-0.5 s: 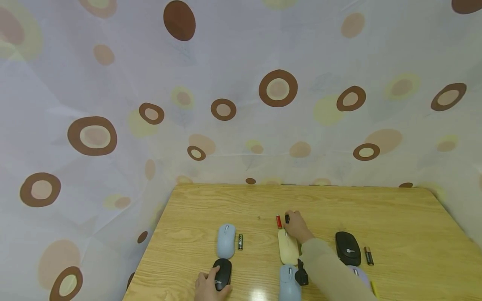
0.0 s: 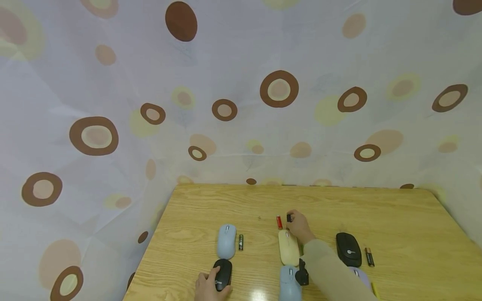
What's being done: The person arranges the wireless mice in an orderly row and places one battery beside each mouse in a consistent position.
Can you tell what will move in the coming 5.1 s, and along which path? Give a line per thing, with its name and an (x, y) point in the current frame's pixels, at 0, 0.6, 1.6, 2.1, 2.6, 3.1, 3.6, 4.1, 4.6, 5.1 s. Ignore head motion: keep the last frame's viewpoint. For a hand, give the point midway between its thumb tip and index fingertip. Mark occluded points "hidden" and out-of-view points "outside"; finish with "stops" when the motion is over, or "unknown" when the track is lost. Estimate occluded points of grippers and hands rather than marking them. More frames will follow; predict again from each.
black and blue battery: (289, 218) (297, 212) (310, 273) (308, 278) (307, 278) (306, 282) stops
right hand: (293, 216) (299, 207) (311, 268) (308, 273) (307, 273) (309, 264) (295, 221) (282, 215) (281, 217) (281, 219)

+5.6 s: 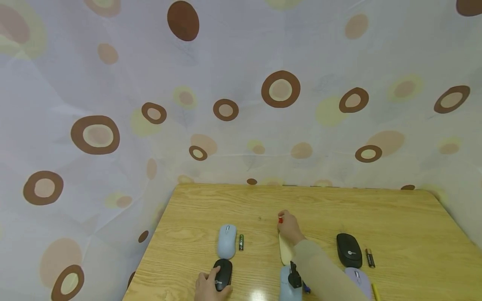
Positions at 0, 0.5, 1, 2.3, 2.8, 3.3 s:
red battery: (280, 220) (280, 218) (272, 224) (243, 277) (240, 280) hidden
right hand: (284, 217) (284, 213) (276, 220) (246, 270) (245, 273) unknown

